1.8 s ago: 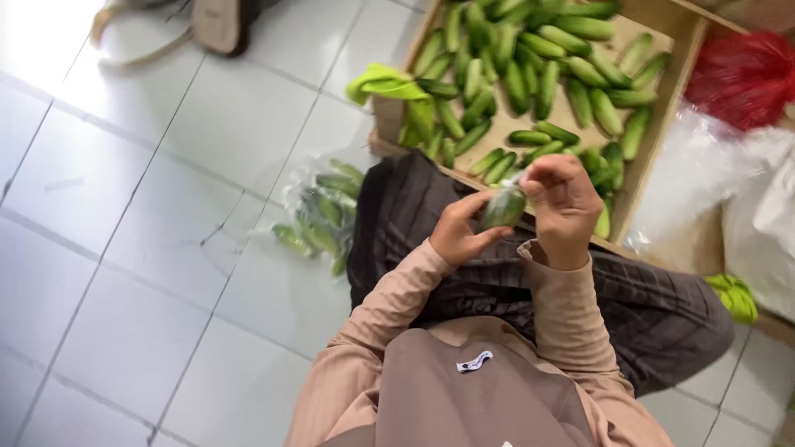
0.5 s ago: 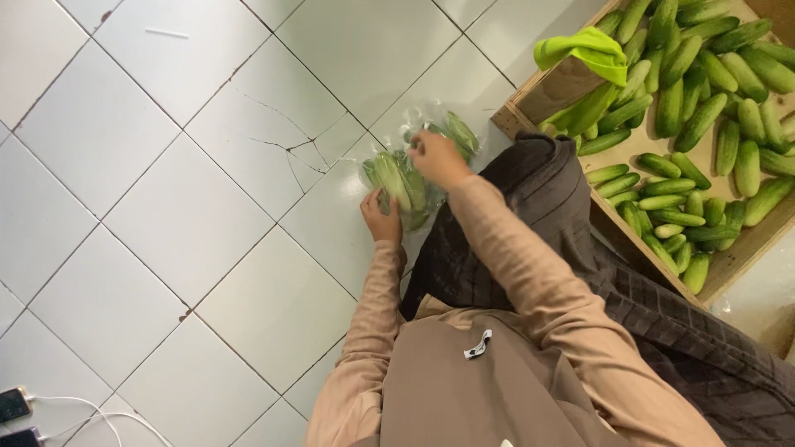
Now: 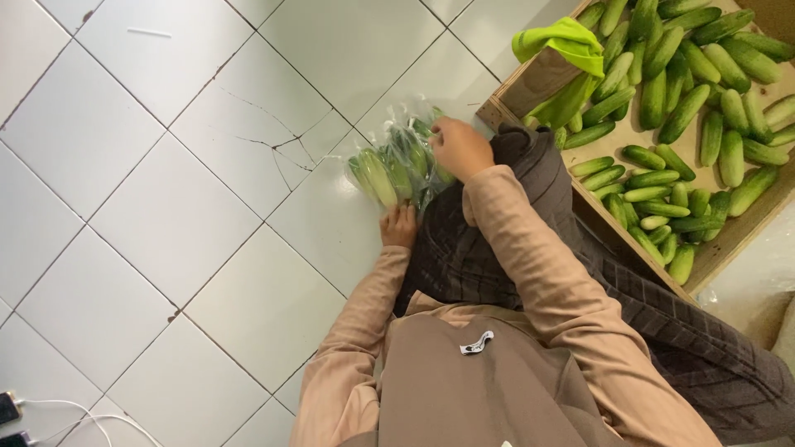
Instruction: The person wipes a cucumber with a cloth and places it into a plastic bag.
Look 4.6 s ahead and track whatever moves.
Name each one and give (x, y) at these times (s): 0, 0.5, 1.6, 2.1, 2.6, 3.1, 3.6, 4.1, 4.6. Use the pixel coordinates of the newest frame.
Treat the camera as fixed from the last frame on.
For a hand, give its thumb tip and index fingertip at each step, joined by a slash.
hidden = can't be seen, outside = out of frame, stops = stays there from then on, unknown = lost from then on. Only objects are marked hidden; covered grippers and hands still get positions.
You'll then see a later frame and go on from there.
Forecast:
pale cucumber in a knotted clear bag: (379, 179) (379, 179) (385, 168) (389, 169) (395, 161) (408, 156) (419, 160) stops
green cucumber in a knotted clear bag: (363, 178) (363, 178) (368, 184) (371, 180) (379, 178) (389, 175) (398, 176) stops
left hand: (414, 205)/(414, 207) (413, 213)/(415, 205) (379, 195)/(355, 181) (383, 189)/(358, 181) (387, 187)/(370, 179) (398, 185)/(380, 176) stops
right hand: (437, 140)/(434, 132) (408, 184)/(395, 174) (405, 172)/(403, 165) (407, 184)/(409, 171) (408, 182)/(411, 172) (416, 181)/(423, 165) (433, 119)/(436, 120) (439, 118)/(442, 117) (456, 143)/(453, 151)

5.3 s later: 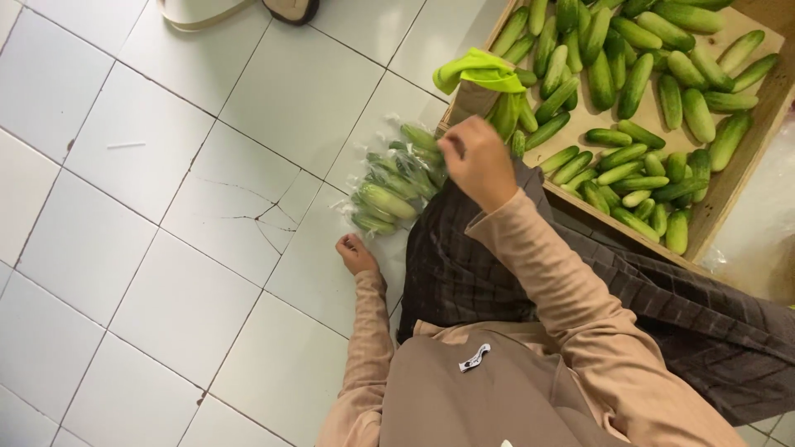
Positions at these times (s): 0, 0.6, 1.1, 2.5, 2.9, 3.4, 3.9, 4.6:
lime green cloth: (482, 75) (497, 71) (659, 188) (656, 211) (648, 212) (649, 215) (688, 221) (628, 198)
pale green cucumber: hidden hidden (578, 83) (578, 83) (590, 78) (584, 95) (664, 156) (659, 177)
left hand: (350, 233)/(346, 235) (433, 185)/(433, 177) (658, 193)/(679, 173) (592, 121)/(605, 100) (590, 114)/(586, 104) (590, 100)/(569, 91) (616, 176)/(638, 142) (619, 193)/(631, 164)
right hand: (438, 144)/(445, 142) (544, 86)/(539, 65) (699, 197)/(705, 174) (680, 212)/(670, 227) (679, 213)/(671, 228) (678, 214)/(669, 228) (741, 219)/(719, 222) (632, 212)/(630, 202)

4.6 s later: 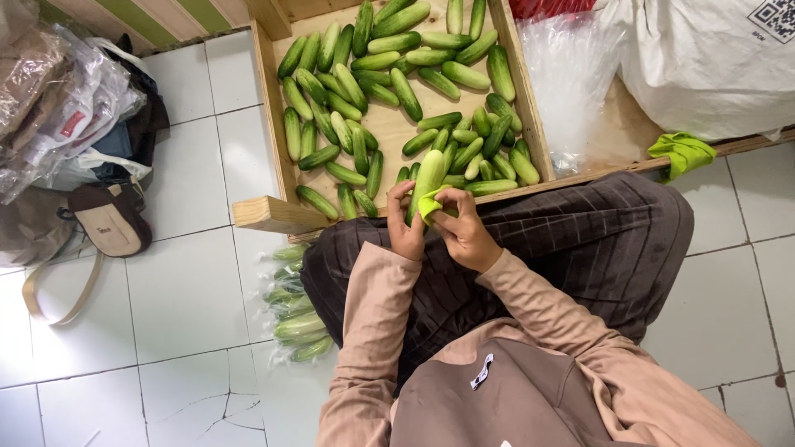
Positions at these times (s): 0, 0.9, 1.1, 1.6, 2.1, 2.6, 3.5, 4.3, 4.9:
lime green cloth: (432, 205) (446, 205) (449, 205) (432, 217) (447, 197) (423, 216) (439, 232) (434, 232) (441, 220)
pale green cucumber: (427, 184) (432, 205) (434, 204) (433, 195) (452, 172) (431, 181) (423, 198) (404, 198) (413, 184)
left hand: (421, 209)/(411, 183) (433, 217)/(426, 195) (433, 219)/(429, 196) (414, 212)/(417, 204) (425, 200)/(440, 192) (414, 197)/(414, 181) (427, 185)/(433, 187) (384, 173)/(401, 177) (409, 184)/(415, 166)
right hand: (432, 222)/(424, 217) (442, 167)/(440, 160) (447, 156)/(427, 175) (422, 192)/(424, 161) (457, 152)/(444, 161) (418, 180)/(412, 169) (415, 224)/(425, 198) (413, 229)/(415, 212) (422, 220)/(440, 209)

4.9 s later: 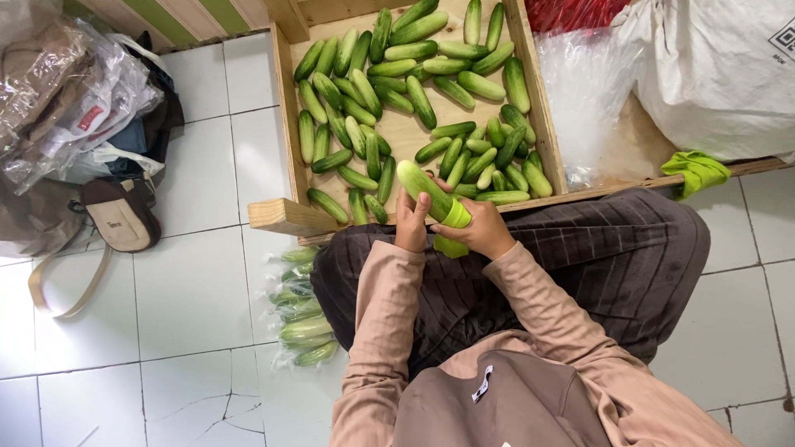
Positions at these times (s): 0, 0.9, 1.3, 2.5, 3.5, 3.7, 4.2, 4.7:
lime green cloth: (453, 228) (457, 222) (476, 208) (459, 203) (455, 195) (456, 193) (466, 192) (478, 177)
pale green cucumber: (427, 192) (426, 206) (444, 216) (453, 213) (438, 201) (441, 198) (455, 202) (472, 196)
left hand: (423, 192)/(429, 174) (447, 214)/(426, 187) (459, 225)/(442, 194) (450, 200)/(458, 205) (442, 201)/(430, 179) (449, 206)/(429, 180) (471, 216)/(452, 178) (449, 202)/(469, 220)
right hand: (434, 228)/(452, 218) (450, 216)/(451, 203) (463, 206)/(461, 197) (448, 170)/(440, 181) (480, 205)/(461, 176) (463, 199)/(460, 172) (476, 189)/(469, 168) (499, 171)/(487, 148)

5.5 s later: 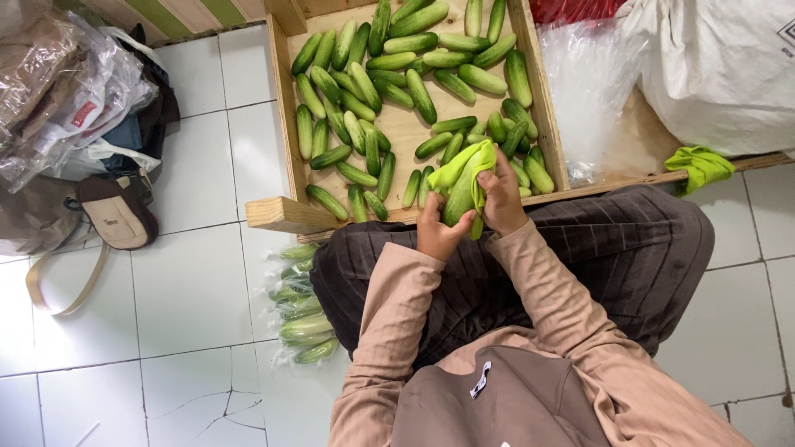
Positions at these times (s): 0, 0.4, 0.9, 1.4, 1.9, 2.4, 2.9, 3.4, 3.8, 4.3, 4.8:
lime green cloth: (467, 171) (456, 190) (451, 194) (453, 183) (467, 198) (455, 220) (452, 225) (452, 229) (464, 216) (468, 198) (398, 170)
pale green cucumber: (465, 192) (457, 190) (454, 173) (458, 176) (461, 183) (443, 193) (441, 195) (419, 192) (435, 186) (414, 188) (397, 213)
left hand: (472, 213)/(446, 205) (444, 200)/(453, 191) (446, 198)/(439, 193) (460, 208)/(440, 198) (435, 183)/(438, 187) (432, 172)/(450, 167) (419, 167)/(442, 173) (380, 167)/(399, 169) (438, 179)/(418, 165) (412, 175)/(387, 172) (383, 193)/(372, 188)
right hand: (475, 168)/(472, 145) (471, 167)/(453, 172) (460, 181)/(453, 160) (460, 172)/(455, 156) (469, 178)/(459, 164) (454, 188)/(439, 190) (442, 206)/(431, 201) (443, 204)/(434, 202) (475, 187)/(464, 194) (478, 170)/(473, 172) (397, 167)/(391, 164)

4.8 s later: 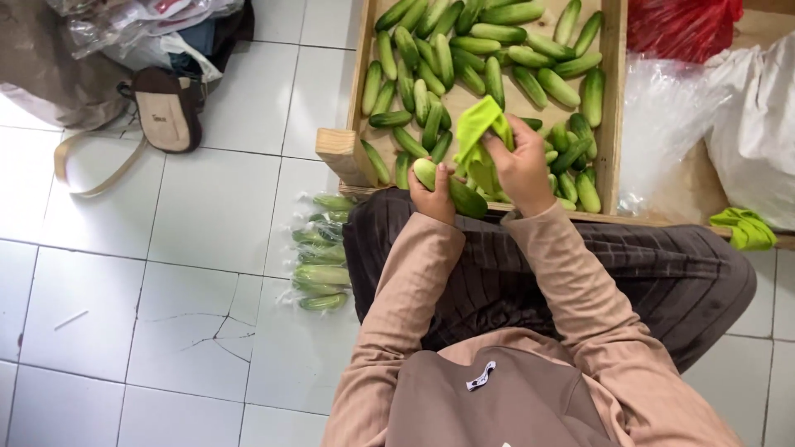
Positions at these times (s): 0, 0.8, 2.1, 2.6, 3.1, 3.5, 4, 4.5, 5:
lime green cloth: (481, 139) (322, 137) (338, 144) stops
pale green cucumber: (450, 189) hidden (638, 197) (647, 190) (659, 187) (694, 198) (719, 212) (709, 212) (671, 218)
clear plastic bag: hidden hidden hidden hidden (632, 183) (660, 175) (682, 209) (628, 231) (622, 213)
left hand: (443, 165)/(431, 158) (407, 157)/(394, 154) (596, 185)/(594, 175) (608, 207)/(624, 194) (626, 192)/(619, 184) (660, 150)/(658, 150) (696, 202)/(679, 217) (616, 160)/(626, 197) (639, 177)/(640, 170)
right hand: (480, 136)/(476, 131) (331, 175)/(323, 121) (622, 210)/(638, 203) (632, 201)/(647, 196) (645, 196)/(655, 193) (692, 189)/(683, 192) (701, 191)/(697, 197) (649, 214)/(685, 201) (626, 221)/(654, 211)

